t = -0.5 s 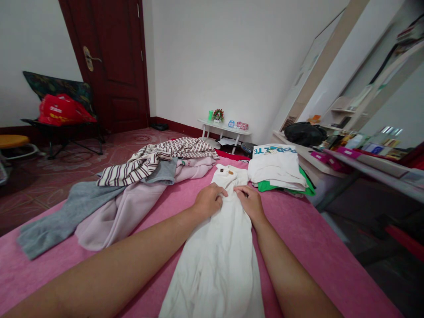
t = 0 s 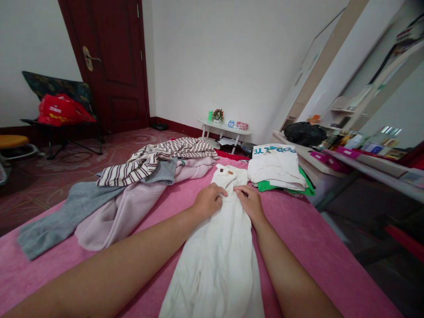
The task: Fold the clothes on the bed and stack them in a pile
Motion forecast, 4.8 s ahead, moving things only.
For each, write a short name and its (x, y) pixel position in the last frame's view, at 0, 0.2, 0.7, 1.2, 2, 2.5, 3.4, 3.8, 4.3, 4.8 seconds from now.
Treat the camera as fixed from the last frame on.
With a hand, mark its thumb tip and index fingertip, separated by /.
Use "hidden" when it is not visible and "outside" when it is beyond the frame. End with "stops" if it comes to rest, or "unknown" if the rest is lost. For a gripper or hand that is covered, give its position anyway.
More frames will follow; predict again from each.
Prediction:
white trousers: (219, 243) (219, 243) (219, 243) (219, 242) (219, 243) (218, 245) (216, 260) (216, 276) (216, 287) (219, 276)
left hand: (217, 199)/(227, 195) (217, 199)/(227, 195) (217, 199)/(227, 195) (217, 199)/(227, 195) (217, 199)/(227, 195) (218, 198)/(227, 195) (218, 196)/(224, 195) (211, 232)/(229, 235) outside (211, 260)/(214, 223)
right hand: (239, 191)/(233, 190) (239, 191)/(233, 190) (239, 191)/(233, 190) (239, 191)/(234, 190) (239, 191)/(234, 190) (239, 191)/(233, 190) (229, 195)/(224, 190) (229, 196)/(224, 190) outside/(221, 302) (238, 252)/(233, 245)

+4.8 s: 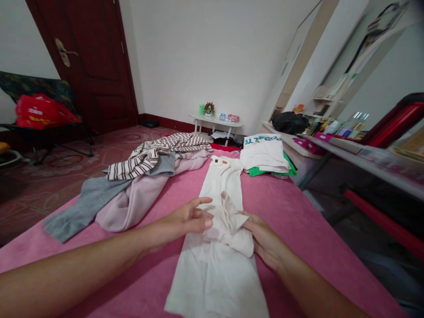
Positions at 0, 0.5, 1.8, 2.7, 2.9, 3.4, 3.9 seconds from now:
white trousers: (220, 234) (222, 235) (229, 192) (232, 200) (232, 207) (232, 203) (231, 189)
left hand: (213, 221)/(213, 201) (212, 254)/(213, 254) (211, 168)/(211, 178) (218, 203)/(220, 200) (233, 187)/(234, 175) (233, 190)/(233, 178) (225, 168)/(207, 157)
right hand: (233, 216)/(229, 214) (242, 214)/(231, 219) unknown

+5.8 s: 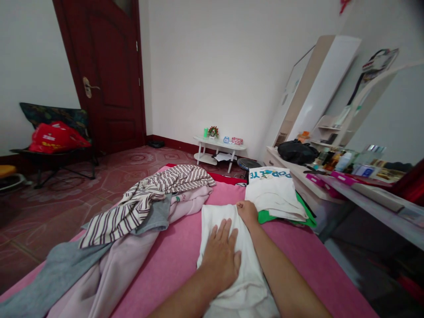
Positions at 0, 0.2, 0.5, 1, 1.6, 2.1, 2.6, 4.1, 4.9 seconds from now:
white trousers: (238, 265) (237, 266) (229, 268) (228, 269) (229, 261) (228, 260) (234, 263) (268, 184) (273, 186)
left hand: (240, 253)/(238, 230) (239, 254)/(238, 230) (221, 230)/(220, 218) (220, 225)/(216, 212) (231, 232)/(224, 214) (217, 232)/(221, 219) (228, 235)/(218, 238) (225, 231)/(226, 225) (225, 233)/(230, 232)
right hand: (240, 206)/(237, 208) (238, 196)/(235, 193) (217, 206)/(219, 201) (216, 224)/(214, 210) (225, 230)/(220, 214) (231, 231)/(233, 216) (234, 244)/(238, 224) (274, 178)/(281, 175) (227, 227)/(228, 212)

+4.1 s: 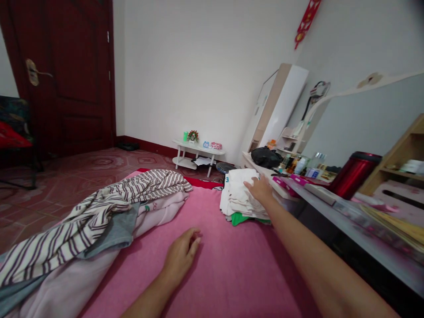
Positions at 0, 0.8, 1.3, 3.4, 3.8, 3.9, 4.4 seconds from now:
striped T-shirt: (103, 208) (103, 208) (103, 208) (106, 237) (159, 302) outside (184, 304)
left hand: (198, 238)/(200, 232) (198, 241)/(203, 239) (198, 245)/(201, 246) (211, 236)/(214, 233) outside (214, 292)/(220, 278) (169, 248)/(179, 227)
right hand: (246, 182)/(252, 179) (201, 234)/(203, 218) (200, 241)/(201, 226) (221, 225)/(216, 218) (218, 227)/(220, 220) (212, 231)/(220, 219) (230, 227)/(231, 226)

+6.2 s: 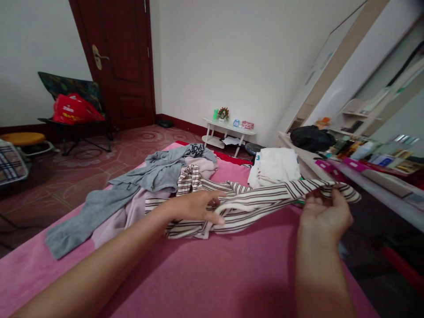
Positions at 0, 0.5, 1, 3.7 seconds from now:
striped T-shirt: (235, 208) (227, 213) (215, 213) (237, 215)
left hand: (222, 220)/(229, 198) (223, 229)/(220, 228) (207, 189)/(219, 187) unknown
right hand: (329, 191)/(336, 190) (304, 181)/(307, 183) (230, 211)/(223, 205) (281, 188)/(282, 176)

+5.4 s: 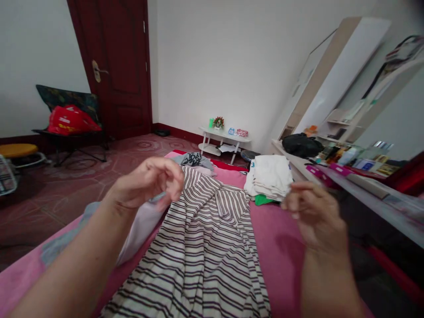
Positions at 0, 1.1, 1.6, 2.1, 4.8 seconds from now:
striped T-shirt: (202, 243) (208, 236) (202, 237) (205, 234) (204, 238)
left hand: (162, 175)/(183, 182) (179, 185)/(183, 178) (163, 172)/(163, 165) (189, 176)/(188, 166) (173, 298)/(190, 280)
right hand: (302, 193)/(287, 187) (251, 210)/(263, 199) (255, 207)/(264, 200) (252, 203)/(259, 197) (260, 299)/(248, 259)

